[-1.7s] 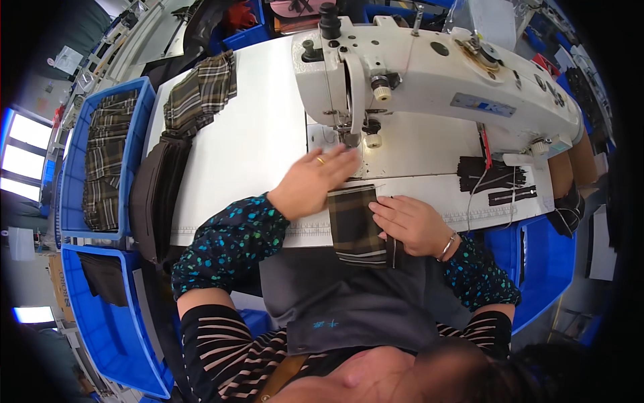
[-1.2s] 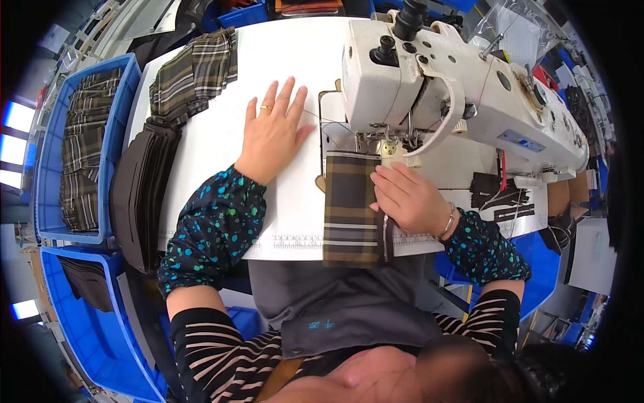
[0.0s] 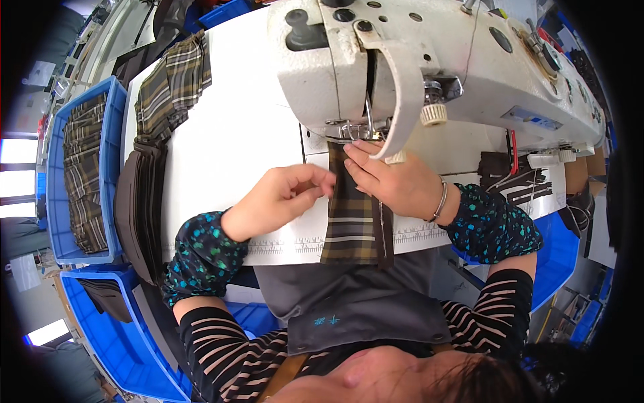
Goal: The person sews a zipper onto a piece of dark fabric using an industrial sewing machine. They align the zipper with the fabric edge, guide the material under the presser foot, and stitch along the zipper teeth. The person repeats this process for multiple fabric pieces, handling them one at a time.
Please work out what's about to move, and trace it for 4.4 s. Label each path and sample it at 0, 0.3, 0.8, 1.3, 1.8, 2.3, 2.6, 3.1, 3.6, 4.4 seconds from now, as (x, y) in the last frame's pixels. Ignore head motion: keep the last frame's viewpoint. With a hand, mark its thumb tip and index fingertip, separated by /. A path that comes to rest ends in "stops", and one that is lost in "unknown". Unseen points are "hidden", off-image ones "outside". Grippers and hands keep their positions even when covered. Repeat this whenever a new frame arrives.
olive plaid fabric piece: (351, 207) (357, 208) (358, 198) (353, 166) (364, 184) (359, 182) (364, 185) (361, 190) (359, 196) (356, 202)
dark zipper with metal teeth: (382, 222) (384, 222) (388, 213) (391, 244) (373, 224) (380, 206) (365, 200) (365, 197) (364, 194) (360, 191)
left hand: (316, 198)/(332, 186) (336, 194)/(339, 156) (342, 184)/(342, 146) (342, 220)/(349, 188) (345, 224)/(343, 197) (352, 203)/(342, 155) (353, 199)/(341, 155) (351, 209)/(345, 157) (353, 207)/(346, 153) (352, 207)/(340, 151)
right hand: (368, 186)/(351, 164) (369, 182)/(356, 168) (372, 166)/(358, 152) (373, 213)/(363, 198) (374, 257)/(369, 239) (372, 201)/(368, 185) (368, 194)/(354, 174) (371, 189)/(358, 170) (369, 178)/(359, 147) (371, 186)/(360, 153)

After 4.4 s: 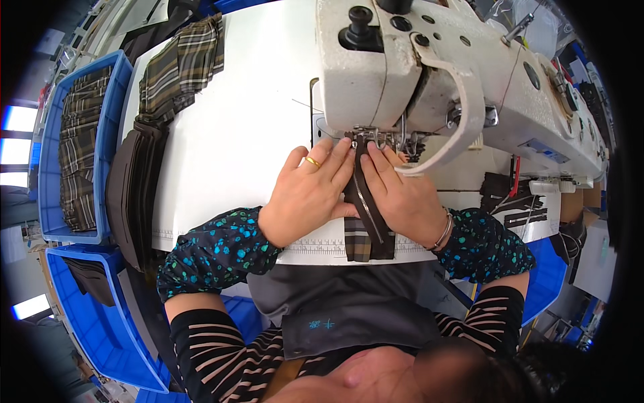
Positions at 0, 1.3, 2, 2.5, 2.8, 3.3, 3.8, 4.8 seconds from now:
olive plaid fabric piece: (357, 207) (361, 205) (389, 197) (390, 197) (391, 197) (388, 216) (384, 213) (384, 213)
dark fabric panel with slit: (129, 191) (129, 191) (129, 191) (129, 191) (129, 191) (129, 191) (129, 191) (160, 202)
left hand: (353, 211)/(348, 154) (356, 206)/(353, 148) (343, 239)/(359, 219) (350, 248)/(362, 234) (350, 247)/(363, 233) (348, 253)/(363, 234) (135, 197)/(123, 191) (167, 215)/(161, 198)
right hand: (375, 192)/(368, 159) (377, 189)/(371, 155) (370, 258)/(369, 242) (367, 258)/(362, 251) (362, 259)/(362, 252) (361, 203)/(357, 165) (365, 209)/(363, 165) (363, 213)/(360, 166)

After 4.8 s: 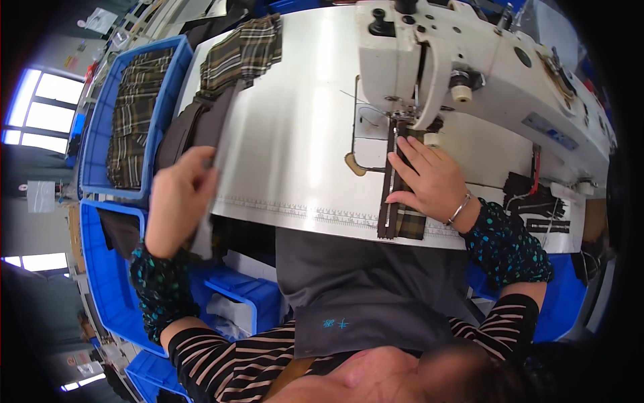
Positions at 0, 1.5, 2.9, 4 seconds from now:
dark fabric panel with slit: (209, 161) (354, 211) (355, 192) (361, 182)
left hand: (214, 171)/(212, 156) (380, 158)/(389, 134) (380, 134)/(382, 116) (378, 172)/(391, 142)
right hand: (392, 201)/(393, 156) (395, 201)/(398, 167) (398, 213)/(397, 167) (400, 210)/(399, 166)

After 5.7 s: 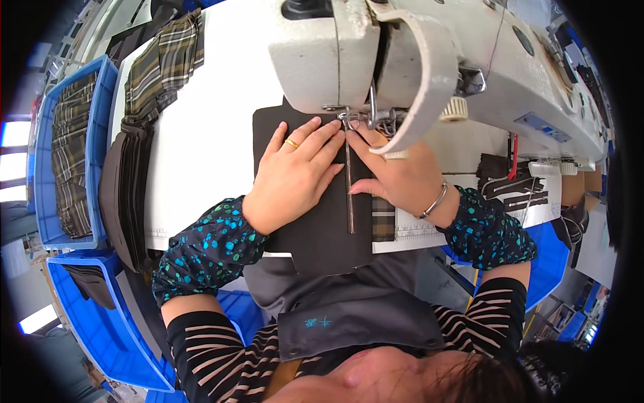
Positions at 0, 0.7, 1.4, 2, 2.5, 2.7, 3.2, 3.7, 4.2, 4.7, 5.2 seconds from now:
olive plaid fabric piece: (382, 207) (382, 207) (384, 188) (383, 184) (383, 183) (383, 183) (385, 209) stops
dark fabric panel with slit: (314, 183) (313, 175) (312, 174) (311, 169) (310, 177) (310, 178) (311, 176) (314, 183) stops
left hand: (332, 166)/(341, 133) (336, 257)/(347, 241) (324, 247)/(332, 231) (316, 231)/(324, 222) (326, 260)/(346, 237) (327, 260)/(345, 237) (332, 264)/(347, 238) (339, 245)/(345, 218) (347, 214)/(339, 143) (343, 218)/(339, 146) (341, 214)/(339, 148)
right hand: (355, 191)/(352, 140) (381, 243)/(383, 233) (361, 251)/(360, 240) (360, 253)/(359, 243) (363, 254)/(371, 255) (359, 254)/(372, 256) (359, 263)/(375, 262) (352, 201)/(348, 148) (361, 198)/(355, 148) (355, 197)/(350, 149) (355, 195)/(351, 147)

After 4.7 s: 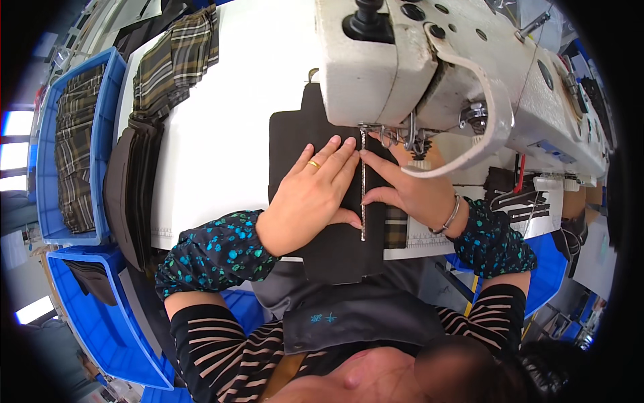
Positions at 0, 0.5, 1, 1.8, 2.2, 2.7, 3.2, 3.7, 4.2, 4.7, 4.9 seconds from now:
left hand: (354, 225)/(353, 153) (352, 221)/(353, 156) (350, 202)/(340, 130) (355, 207)/(354, 141) (362, 201)/(363, 136) (361, 200)/(362, 135) (361, 197)/(360, 135) (360, 197)/(359, 134) (359, 199)/(356, 135) (357, 202)/(351, 136) (357, 204)/(352, 136)

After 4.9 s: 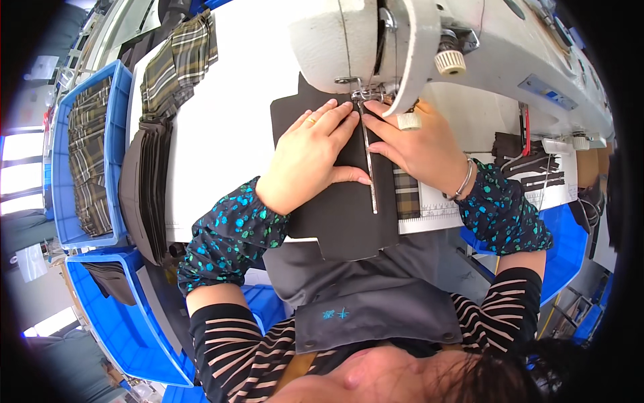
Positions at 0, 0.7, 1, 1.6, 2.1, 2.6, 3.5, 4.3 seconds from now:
dark zipper with metal teeth: (368, 157) (368, 157) (368, 157) (368, 157) (369, 146) (365, 146) (363, 124) (364, 122)
dark fabric panel with slit: (335, 165) (335, 165) (335, 165) (335, 165) (336, 156) (334, 156) (330, 120) (330, 117)
left hand: (365, 181)/(352, 114) (361, 176)/(354, 110) (358, 180)/(352, 113) (358, 174)/(354, 112) (358, 184)/(355, 125) (354, 185)/(351, 124) (359, 170)/(352, 113) (357, 180)/(356, 134)
right hand: (373, 150)/(370, 122) (431, 77)/(415, 73) (418, 90)/(411, 78) (378, 171)/(372, 127) (377, 170)/(372, 124) (373, 161)/(373, 116) (376, 177)/(373, 130) (379, 190)/(374, 146)

